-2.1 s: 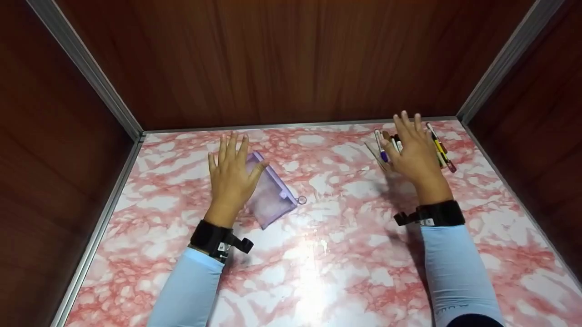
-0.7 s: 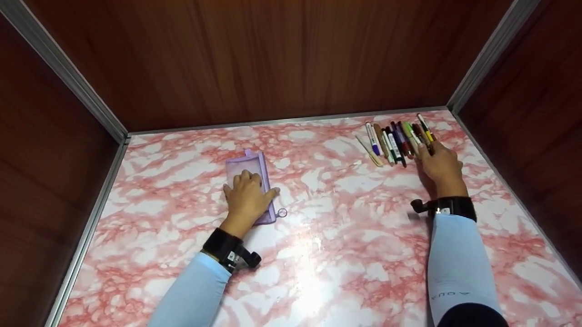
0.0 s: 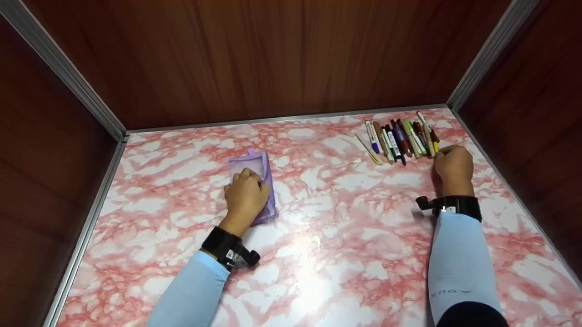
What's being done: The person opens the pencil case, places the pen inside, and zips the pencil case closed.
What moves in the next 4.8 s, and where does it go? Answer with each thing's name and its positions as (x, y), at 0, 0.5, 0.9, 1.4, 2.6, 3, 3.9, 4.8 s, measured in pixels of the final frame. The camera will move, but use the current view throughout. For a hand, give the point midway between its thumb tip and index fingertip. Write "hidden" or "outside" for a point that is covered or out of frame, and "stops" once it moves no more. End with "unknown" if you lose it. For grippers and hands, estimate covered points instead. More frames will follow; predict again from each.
purple mesh pencil case: (255, 184) (267, 179) (267, 180) (269, 180) (267, 177) (266, 177) (265, 177) (262, 175)
pink pen: hidden hidden hidden (439, 152) (383, 139) (336, 134) (277, 163) hidden
left hand: (268, 179) (263, 172) (264, 173) (265, 174) (263, 172) (263, 171) (263, 171) (255, 169)
right hand: (443, 150) (441, 154) (438, 155) (442, 153) (395, 121) (348, 117) (289, 145) (316, 143)

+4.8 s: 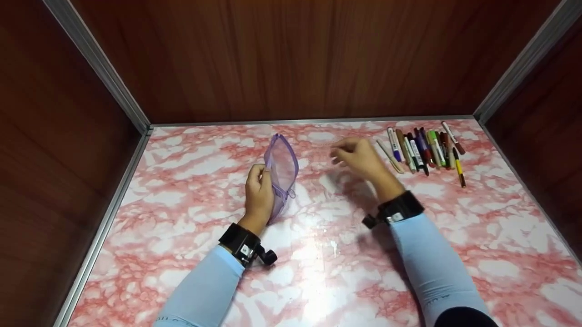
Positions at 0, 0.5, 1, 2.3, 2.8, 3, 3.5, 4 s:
right hand: (337, 148) (396, 136) (435, 141) (462, 162) (459, 162) unknown

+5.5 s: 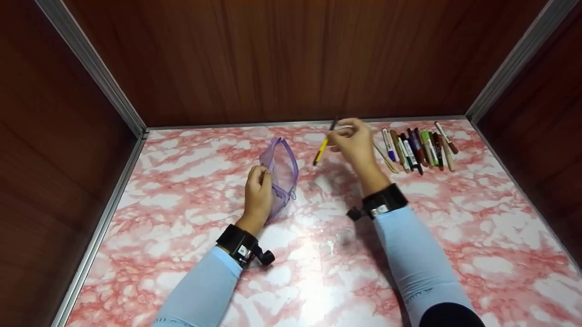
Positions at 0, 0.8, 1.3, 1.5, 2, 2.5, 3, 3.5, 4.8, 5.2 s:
yellow and black pen: (325, 143) (283, 177) hidden hidden hidden hidden hidden hidden hidden hidden
beige pen: (448, 154) (448, 154) (448, 154) (448, 154) (448, 154) (448, 154) (448, 152) (449, 154) (394, 131) (354, 127)
right hand: (337, 127) (293, 158) (341, 141) (373, 134) (432, 132) (455, 147) (451, 158) (455, 157) (405, 118) (366, 115)

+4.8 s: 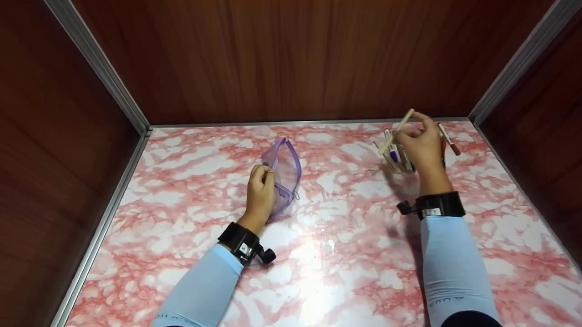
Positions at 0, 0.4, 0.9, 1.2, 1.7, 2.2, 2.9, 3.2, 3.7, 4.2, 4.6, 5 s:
beige pen: (397, 132) (357, 126) (310, 153) (296, 165) hidden hidden hidden hidden hidden hidden hidden hidden
right hand: (408, 119) (368, 115) (318, 139) (303, 152) (309, 159) (366, 135) (427, 139) (437, 141) (439, 152) (444, 159) (445, 162) unknown

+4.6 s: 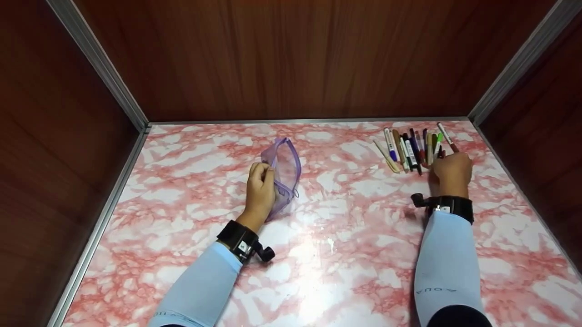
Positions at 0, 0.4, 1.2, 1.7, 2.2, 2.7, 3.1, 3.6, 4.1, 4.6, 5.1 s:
red pen: (441, 155) (431, 147) (409, 130) (362, 129) (313, 149) (292, 166) (279, 167) stops

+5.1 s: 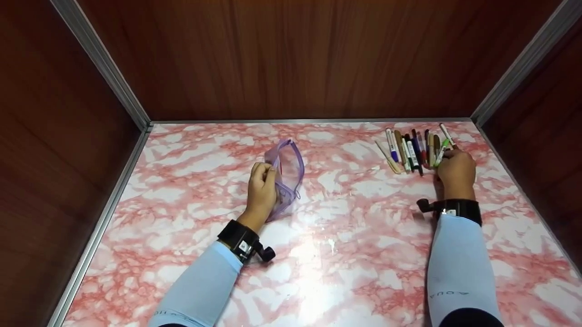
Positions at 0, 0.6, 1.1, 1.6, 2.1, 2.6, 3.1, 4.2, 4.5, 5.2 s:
black pen: (447, 154) (451, 159) (450, 159) (435, 146) (394, 132) (339, 136) (303, 161) (286, 175) stops
right hand: (448, 153) (453, 159) (458, 156) (451, 127) (410, 111) (355, 117) (316, 142) (373, 131) (400, 132) (435, 142)

